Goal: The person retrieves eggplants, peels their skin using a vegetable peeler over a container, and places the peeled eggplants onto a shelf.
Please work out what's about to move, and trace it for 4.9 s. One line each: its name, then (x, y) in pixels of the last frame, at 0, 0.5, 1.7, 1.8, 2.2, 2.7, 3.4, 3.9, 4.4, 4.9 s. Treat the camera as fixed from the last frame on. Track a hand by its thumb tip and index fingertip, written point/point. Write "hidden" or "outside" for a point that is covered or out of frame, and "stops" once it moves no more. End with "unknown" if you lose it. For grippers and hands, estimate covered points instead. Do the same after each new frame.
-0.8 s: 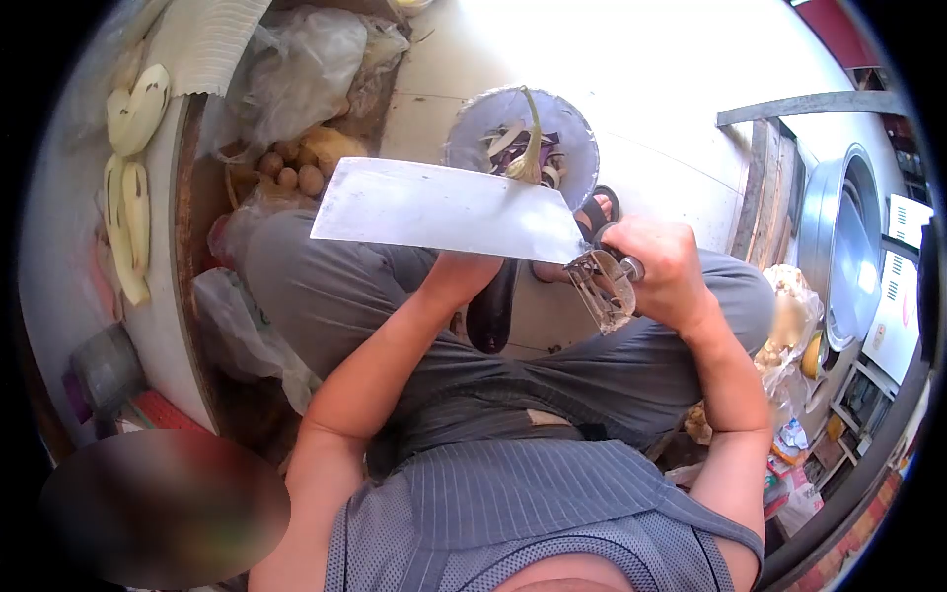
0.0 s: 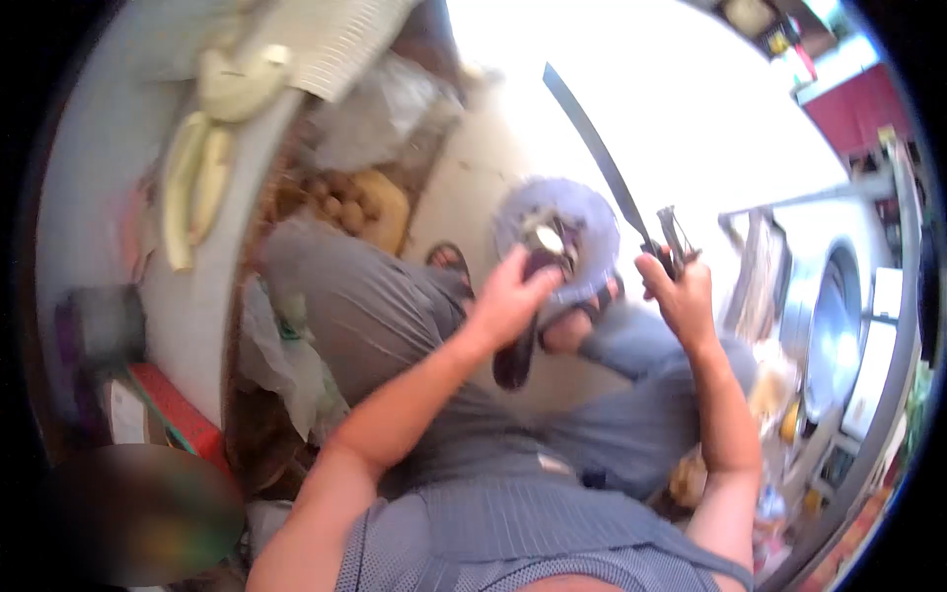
steel cleaver with black handle: (607, 166) outside (329, 13) stops
long purple eggplant: (525, 314) (513, 294) (612, 280) (617, 278) (615, 282) (609, 270) (611, 272) (608, 271) (602, 259) (589, 259)
metal vegetable peeler: (675, 241) (302, 27) (664, 272) (667, 264) (670, 263) (664, 255) (671, 267) (672, 261) (646, 276) (585, 321)
left hand: (556, 272)/(548, 261) (535, 259)/(522, 242) (576, 207)/(565, 214) (582, 209)/(575, 213) (562, 221)/(562, 218) (560, 209)/(560, 202) (545, 199)/(556, 201) (556, 200)/(555, 214) (538, 199)/(541, 193) (551, 217)/(553, 200)
right hand: (637, 263)/(647, 266) (335, 18)/(364, 13) (638, 297)/(633, 282) (644, 292)/(638, 279) (648, 286)/(631, 286) (640, 285)/(623, 275) (649, 296)/(628, 281) (652, 281)/(618, 282) (625, 299)/(622, 268) (612, 309)/(620, 269)

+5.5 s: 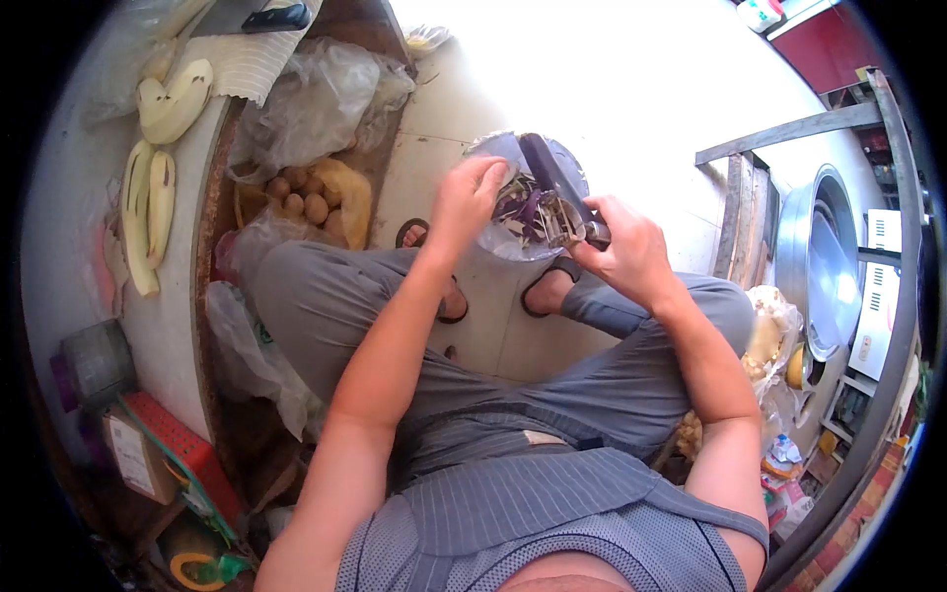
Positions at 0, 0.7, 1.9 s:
long purple eggplant: (558, 181) (483, 228) (458, 221)
metal vegetable peeler: (562, 223) (505, 179) (514, 141)
left hand: (499, 166)/(494, 150) (462, 175)/(489, 168) (444, 184)/(461, 167)
right hand: (569, 247)/(589, 208) (502, 172)/(527, 183) (526, 165)/(536, 161)

